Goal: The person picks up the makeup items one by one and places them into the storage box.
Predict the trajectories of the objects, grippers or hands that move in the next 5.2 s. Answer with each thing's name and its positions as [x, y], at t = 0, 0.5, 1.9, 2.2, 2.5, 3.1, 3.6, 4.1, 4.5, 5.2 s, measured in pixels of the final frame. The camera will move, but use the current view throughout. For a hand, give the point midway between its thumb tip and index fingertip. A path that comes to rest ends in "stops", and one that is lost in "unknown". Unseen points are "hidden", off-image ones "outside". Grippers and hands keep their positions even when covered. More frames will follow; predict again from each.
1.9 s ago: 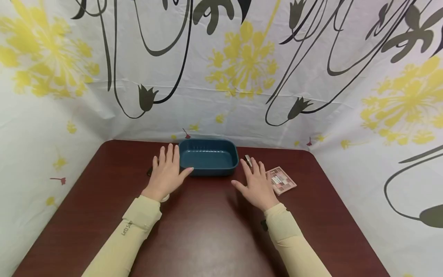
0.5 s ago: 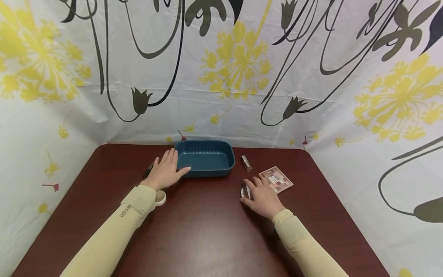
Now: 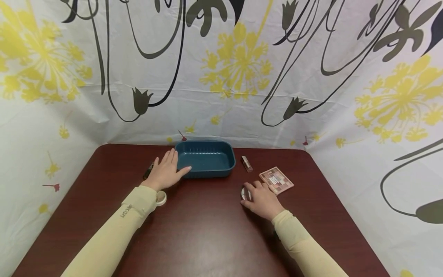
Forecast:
round silver mirrored compact: [247, 193] [247, 193] [237, 168] [231, 162] [225, 157] [221, 156] [219, 159] [218, 163] stops
right hand: [247, 193] [248, 193] [236, 168] [230, 163] [226, 158] [221, 159] [220, 164] [221, 166] stops

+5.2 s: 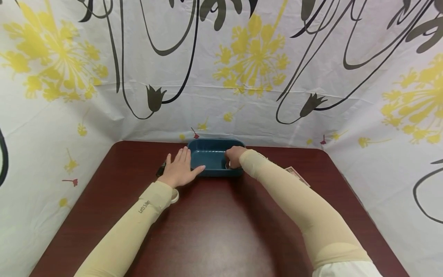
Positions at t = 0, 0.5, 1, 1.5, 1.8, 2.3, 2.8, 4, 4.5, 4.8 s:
right hand: [232, 167] [232, 167] [229, 166] [228, 159] [229, 157] [233, 154] [239, 154] [266, 166] [276, 170] [281, 173]

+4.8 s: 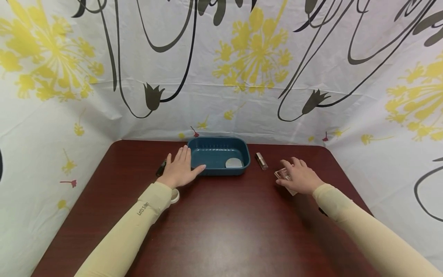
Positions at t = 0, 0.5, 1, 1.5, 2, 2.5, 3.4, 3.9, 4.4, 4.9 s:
pink eyeshadow palette: [290, 180] [290, 180] [293, 180] [293, 179] [292, 178] [290, 176] [276, 157] [258, 148] [244, 146] [231, 148]
right hand: [283, 172] [287, 174] [288, 176] [289, 176] [289, 176] [289, 174] [280, 156] [262, 148] [247, 145] [235, 148]

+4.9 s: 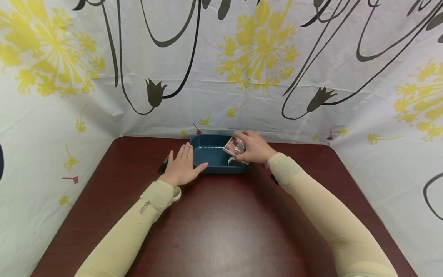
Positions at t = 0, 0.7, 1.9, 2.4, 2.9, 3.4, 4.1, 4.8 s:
pink eyeshadow palette: [237, 149] [224, 151] [213, 158] stops
right hand: [238, 146] [224, 150] [212, 157] [209, 158] [208, 159] [208, 159] [208, 155] [213, 149]

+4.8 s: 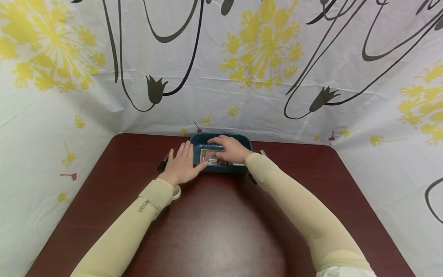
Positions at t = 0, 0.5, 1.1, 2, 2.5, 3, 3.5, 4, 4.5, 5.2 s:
metallic lipstick tube: [264, 154] [264, 154] [264, 154] [264, 154] [264, 154] [264, 156] [264, 154] [263, 146] [255, 140] [238, 136]
right hand: [214, 148] [223, 148] [239, 144] [264, 142] [267, 148] [266, 155] [266, 154] [267, 147] [258, 140] [241, 136]

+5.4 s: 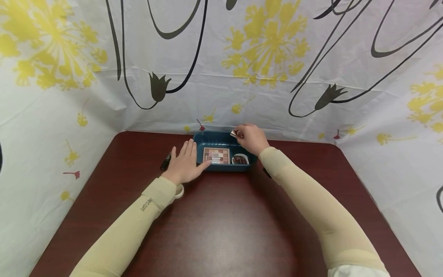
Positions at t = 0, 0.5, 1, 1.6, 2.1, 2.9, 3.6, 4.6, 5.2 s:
metallic lipstick tube: [236, 135] [227, 137] [222, 139] [218, 145] stops
right hand: [239, 135] [229, 138] [223, 139] [219, 145] [217, 145] [218, 141] [219, 140] [235, 146] [246, 148]

